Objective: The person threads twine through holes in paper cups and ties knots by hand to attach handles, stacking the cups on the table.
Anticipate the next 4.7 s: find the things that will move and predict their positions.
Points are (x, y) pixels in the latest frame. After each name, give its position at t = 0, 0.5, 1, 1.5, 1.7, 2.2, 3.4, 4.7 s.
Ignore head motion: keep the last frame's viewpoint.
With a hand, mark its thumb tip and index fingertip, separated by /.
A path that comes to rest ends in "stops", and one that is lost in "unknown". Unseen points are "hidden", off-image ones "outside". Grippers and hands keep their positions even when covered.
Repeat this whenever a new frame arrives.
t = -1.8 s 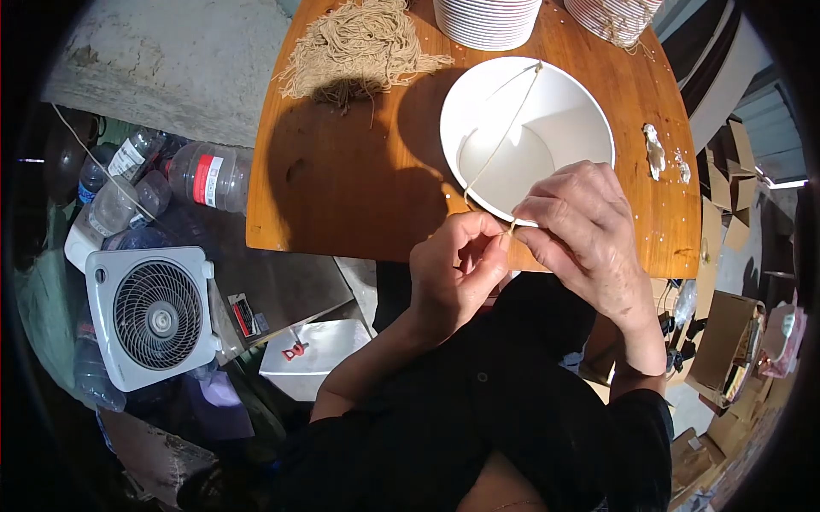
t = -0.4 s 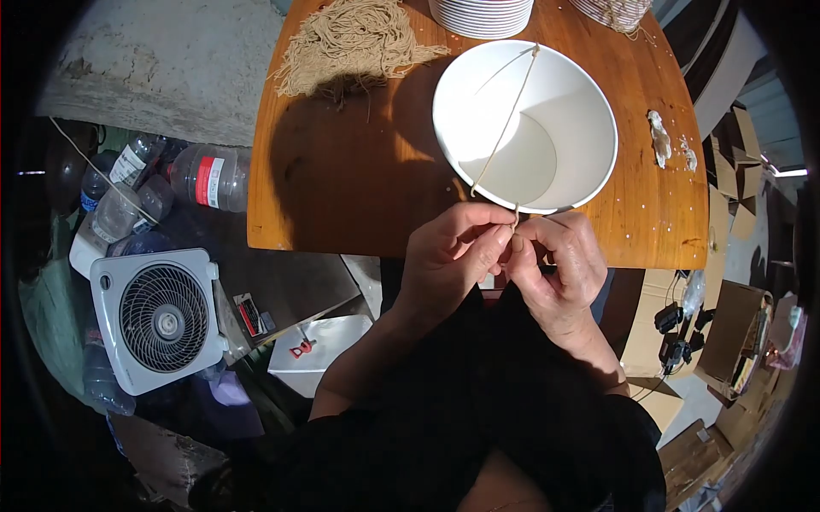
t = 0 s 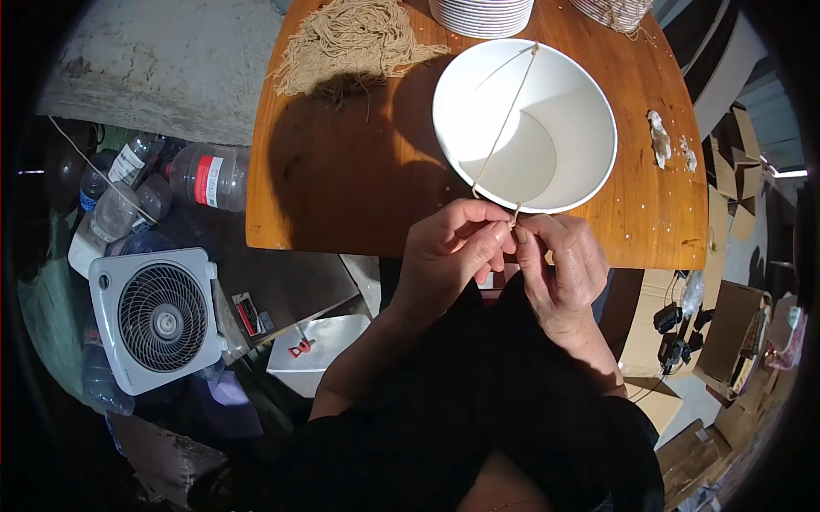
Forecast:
right hand: (518, 228)/(529, 220) (517, 232)/(527, 222) (511, 232)/(519, 223) (511, 226)/(517, 223) (510, 229)/(522, 220) (515, 235)/(527, 231) (526, 231)/(536, 231) (514, 248)/(527, 245)

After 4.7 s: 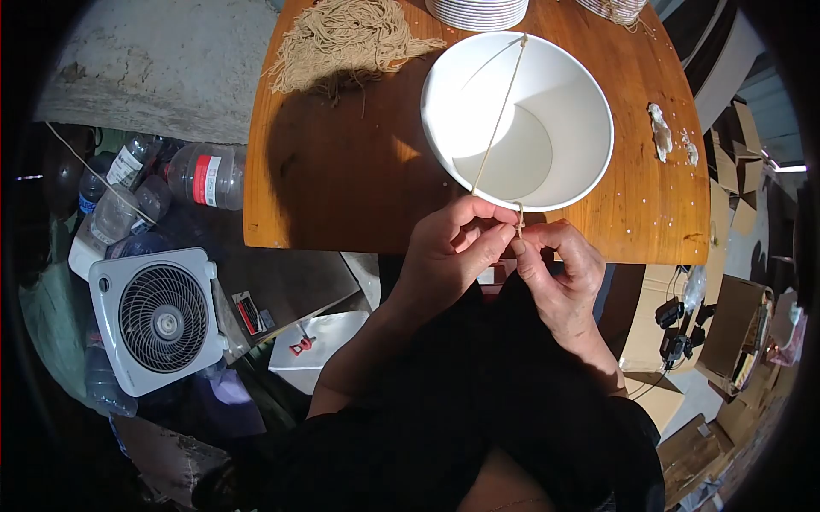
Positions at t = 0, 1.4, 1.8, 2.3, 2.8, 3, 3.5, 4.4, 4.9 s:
piece of tan twine: (486, 161) (485, 162) (485, 162) (479, 155) (464, 146) (463, 144) (462, 143) (463, 145) (468, 148)
left hand: (503, 233)/(509, 222) (499, 234)/(509, 226) (497, 230)/(508, 231) (513, 244)/(504, 203) (505, 212)/(505, 201) (505, 211)/(506, 198) (511, 218)/(510, 191) (499, 223)/(498, 207) (506, 229)/(508, 215)
right hand: (512, 245)/(526, 242) (539, 240)/(545, 234) (515, 251)/(520, 212) (526, 218)/(530, 204) (525, 212)/(534, 197) (530, 208)/(539, 195) (532, 206)/(538, 194) (530, 211)/(534, 193) (533, 214)/(538, 195)

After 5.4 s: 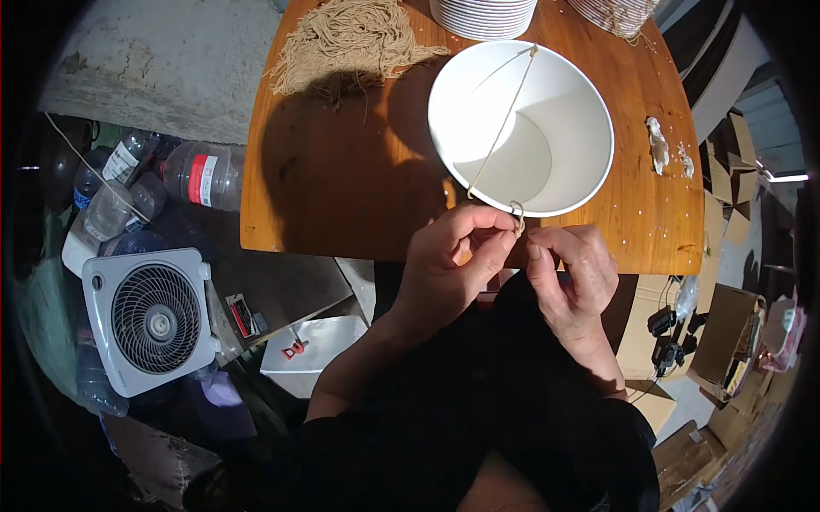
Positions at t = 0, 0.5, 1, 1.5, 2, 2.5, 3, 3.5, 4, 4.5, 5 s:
piece of tan twine: (484, 164) (477, 161) (472, 159) (466, 149) (467, 150) (468, 151) (469, 156) (473, 159) (486, 163) stops
right hand: (531, 240)/(541, 235) (521, 239)/(534, 233) (525, 240)/(537, 232) (524, 240)/(536, 236) (533, 245)/(534, 239) (541, 237)/(549, 227) (530, 242)/(538, 237) (526, 241)/(534, 230) (522, 237)/(527, 228) (520, 235)/(521, 219) (515, 242)/(515, 220)

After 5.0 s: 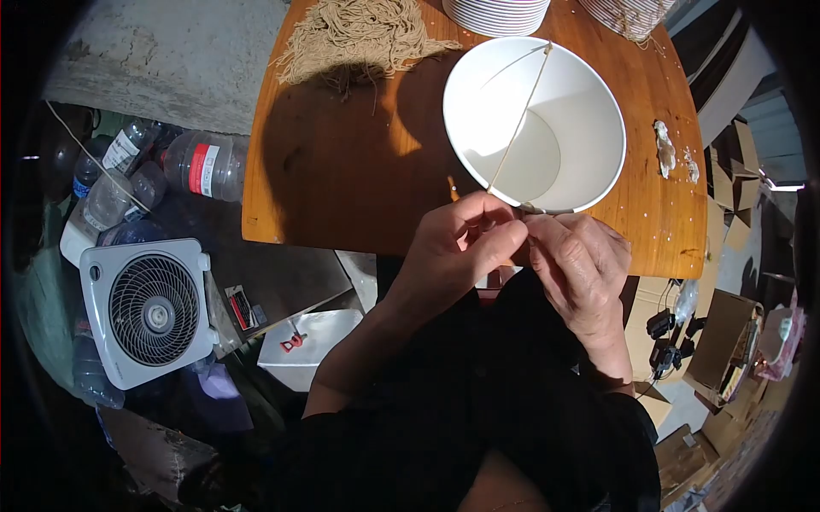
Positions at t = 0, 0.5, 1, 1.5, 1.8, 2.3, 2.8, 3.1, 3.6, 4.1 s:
right hand: (528, 240)/(530, 218) (534, 230)/(543, 217) (530, 233)/(537, 218) (533, 230)/(540, 215) (531, 230)/(539, 217) (529, 232)/(536, 218) (532, 229)/(542, 215) (528, 229)/(539, 217) (539, 224)/(550, 216) (547, 217)/(557, 207)

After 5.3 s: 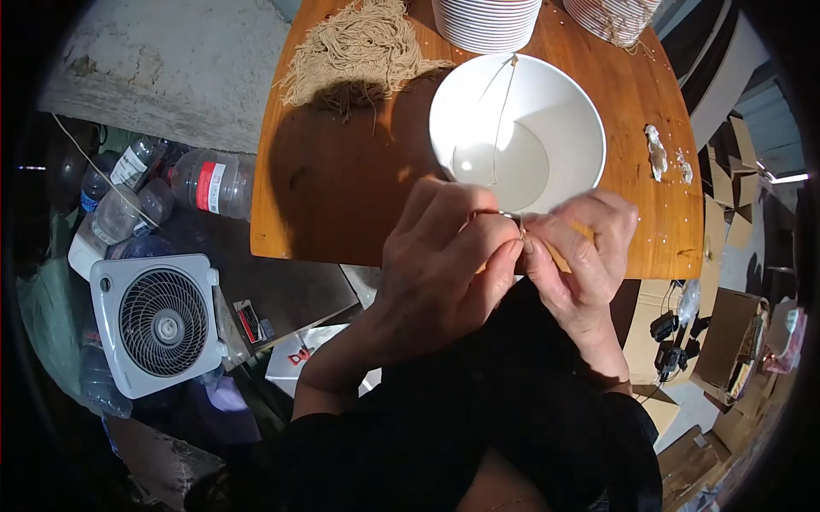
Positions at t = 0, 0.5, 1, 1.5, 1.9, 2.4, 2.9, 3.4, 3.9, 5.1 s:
orange Halloween paper cup with white inside: (518, 136) (516, 138) (514, 136) (516, 136) (511, 135) (514, 134) (521, 126) (531, 120) (679, 126) hidden
piece of tan twine: (496, 160) (499, 122) (509, 202) (515, 191) (511, 190) (506, 176) (505, 140) (432, 106) (515, 87) hidden
left hand: (497, 240)/(508, 231) (496, 192)/(503, 191) (500, 173)/(505, 169) (507, 165)/(509, 161) (500, 167)/(504, 159) (490, 148)/(496, 143) (493, 98)/(492, 90) (397, 39)/(396, 38) (442, 155)/(449, 129) (422, 179)/(427, 159)
right hand: (528, 238)/(536, 221) (519, 225)/(528, 213) (510, 223)/(521, 214) (510, 227)/(523, 217) (504, 224)/(516, 208) (507, 215)/(515, 210) (511, 220)/(520, 204) (565, 218)/(567, 203) (687, 147)/(680, 133) unknown

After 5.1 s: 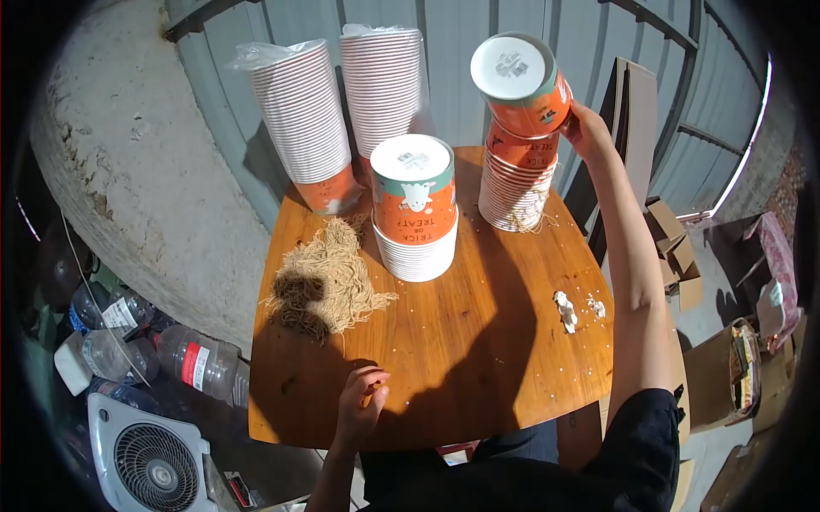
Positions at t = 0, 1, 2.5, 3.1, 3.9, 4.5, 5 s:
orange Halloween paper cup with white inside: (523, 87) (515, 127) (461, 151) stops
orange Halloween paper cup with white inside: (414, 187) (414, 187) (408, 161) (499, 191) (437, 354) (423, 423) (423, 423)
left hand: (384, 389)/(386, 376) (384, 386)/(388, 377) (404, 311)/(391, 276) (445, 272)/(430, 232) (371, 362)/(379, 337) outside outside
right hand: (570, 96)/(561, 102) (516, 111)/(522, 94) (435, 136)/(428, 128) (573, 219)/(567, 211) (482, 368)/(481, 352) outside outside

